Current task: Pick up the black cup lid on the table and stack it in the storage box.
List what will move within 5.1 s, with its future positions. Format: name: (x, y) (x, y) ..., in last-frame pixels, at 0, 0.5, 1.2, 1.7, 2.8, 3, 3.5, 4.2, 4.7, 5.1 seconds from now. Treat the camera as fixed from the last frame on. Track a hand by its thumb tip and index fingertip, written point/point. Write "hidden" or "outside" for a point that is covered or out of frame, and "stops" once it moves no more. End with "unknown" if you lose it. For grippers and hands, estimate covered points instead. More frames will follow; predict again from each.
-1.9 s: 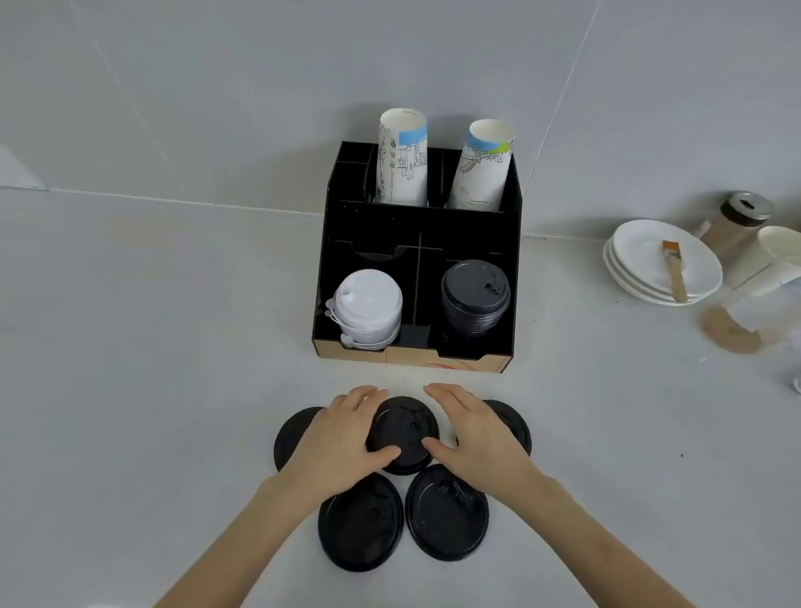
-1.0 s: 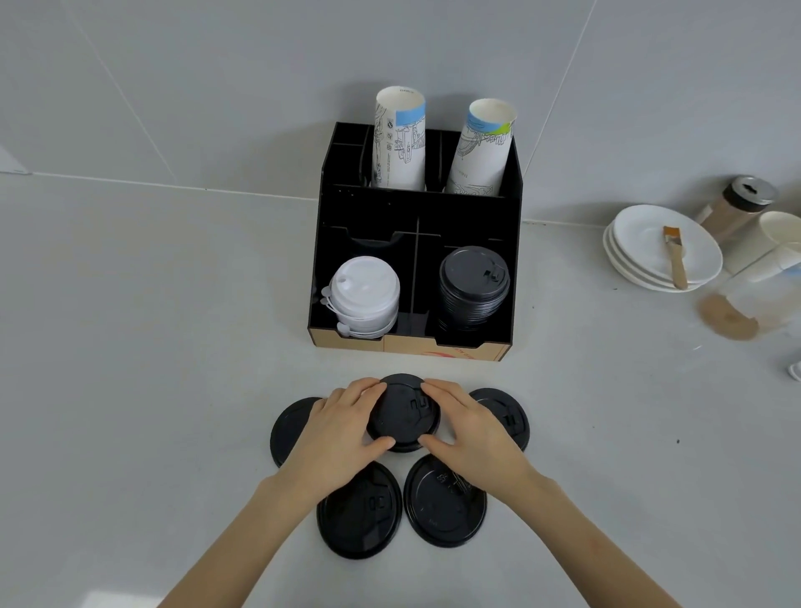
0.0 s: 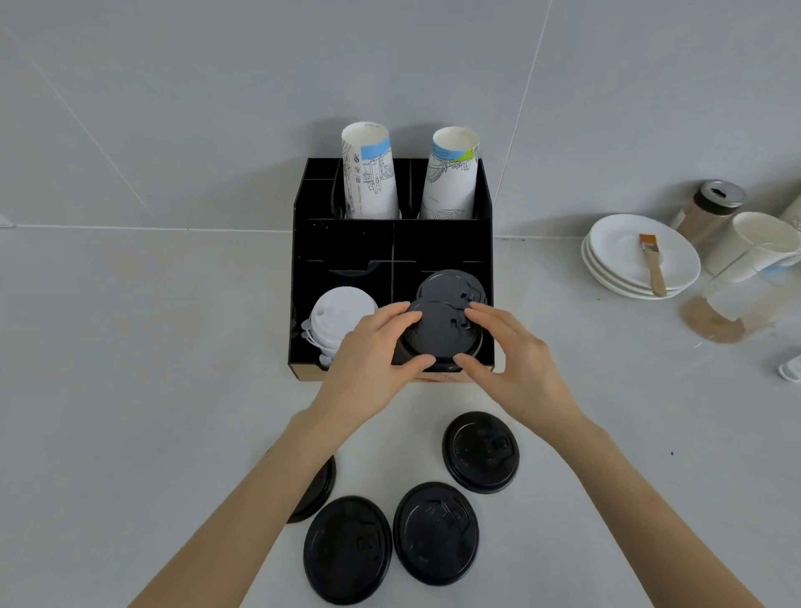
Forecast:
black cup lid: (443, 332) (457, 289) (454, 295) (454, 298) (454, 298) (454, 298) (454, 298) hidden hidden hidden
black cup lid: (481, 451) (481, 451) (481, 451) (481, 451) (474, 447) (470, 427) (460, 345) (454, 287) (455, 295) (455, 293)
left hand: (434, 347)/(423, 298) (441, 304)/(442, 265) (441, 314)/(439, 272) (448, 367)/(451, 324) (470, 471)/(465, 405) (467, 447)/(462, 382) (449, 361)/(440, 307) (441, 305)/(436, 263) (441, 312)/(436, 271) (439, 313)/(434, 267)
right hand: (458, 351)/(465, 304) (461, 312)/(480, 279) (460, 318)/(480, 282) (496, 372)/(503, 329) (485, 469)/(491, 416) (482, 451)/(488, 398) (479, 366)/(487, 322) (461, 306)/(478, 276) (462, 321)/(479, 291) (466, 320)/(481, 282)

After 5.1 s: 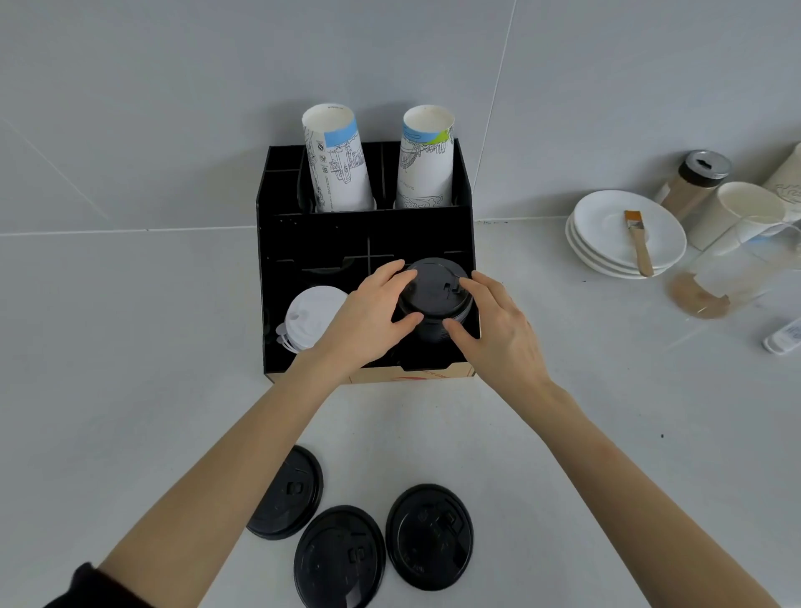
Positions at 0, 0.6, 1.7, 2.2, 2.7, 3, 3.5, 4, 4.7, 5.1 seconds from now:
black cup lid: (429, 537) (429, 537) (427, 525) (426, 500) (425, 466) (424, 425) (428, 347) (433, 285) stops
left hand: (421, 311)/(413, 262) (404, 412)/(403, 356) (425, 548)/(420, 475) (422, 538)/(416, 458) (416, 495)/(407, 426) (413, 456)/(404, 390) (413, 370)/(405, 310) (419, 307)/(409, 255) (423, 308)/(414, 260) (415, 311)/(407, 263)
right hand: (449, 317)/(463, 276) (455, 400)/(461, 352) (439, 559)/(435, 478) (437, 537)/(442, 464) (436, 501)/(446, 433) (440, 464)/(447, 397) (440, 376)/(454, 319) (440, 312)/(458, 267) stops

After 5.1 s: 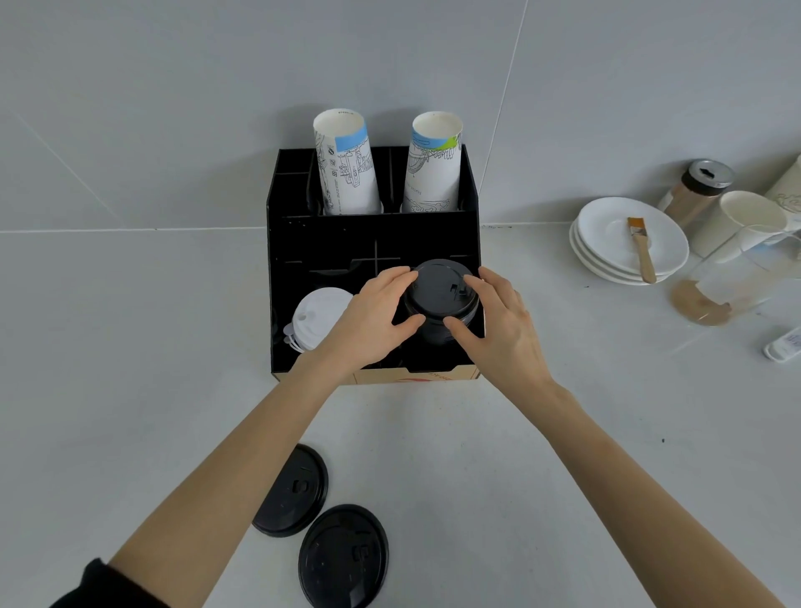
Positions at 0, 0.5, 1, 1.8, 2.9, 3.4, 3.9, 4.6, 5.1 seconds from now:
black cup lid: (343, 558) (343, 558) (343, 558) (346, 551) (404, 415) (435, 314) (444, 282) (443, 291) (444, 291)
left hand: (421, 313)/(415, 266) (372, 372)/(367, 319) (326, 480)/(318, 425) (339, 578)/(322, 509) (395, 450)/(383, 384) (422, 336)/(408, 285) (432, 300)/(423, 260) (430, 308)/(423, 266) (430, 312)/(422, 268)
right hand: (449, 319)/(465, 275) (417, 391)/(427, 338) (380, 506)/(379, 437) (360, 586)/(345, 511) (421, 449)/(425, 385) (451, 338)/(464, 286) (457, 304)/(471, 262) (454, 316)/(469, 275) (456, 318)/(466, 279)

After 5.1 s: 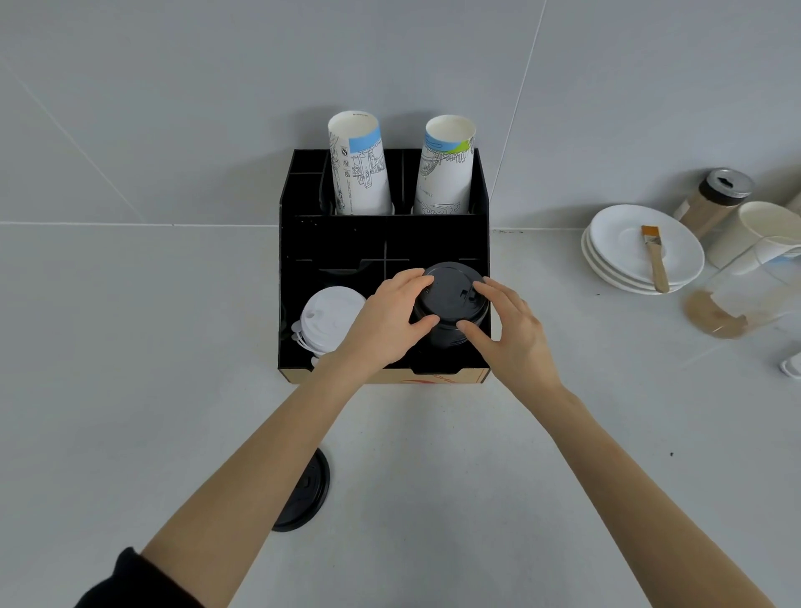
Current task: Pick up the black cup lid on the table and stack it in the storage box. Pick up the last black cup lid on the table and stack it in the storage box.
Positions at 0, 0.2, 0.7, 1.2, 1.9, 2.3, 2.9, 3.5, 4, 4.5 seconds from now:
black cup lid: (300, 490) (300, 490) (300, 490) (300, 490) (287, 486) (295, 479) (355, 387) (441, 297) (452, 288) (451, 292)
left hand: (437, 314)/(430, 270) (437, 314)/(430, 271) (423, 317)/(416, 275) (319, 400)/(313, 353) (279, 523)/(266, 452) (291, 512)/(274, 443) (346, 411)/(335, 351) (427, 318)/(417, 263) (443, 307)/(433, 260) (439, 311)/(431, 264)
right hand: (462, 321)/(474, 282) (459, 324)/(473, 288) (455, 322)/(469, 282) (354, 414)/(355, 364) (296, 513)/(295, 444) (306, 502)/(303, 440) (370, 415)/(373, 358) (454, 324)/(464, 275) (465, 310)/(476, 268) (460, 318)/(473, 275)

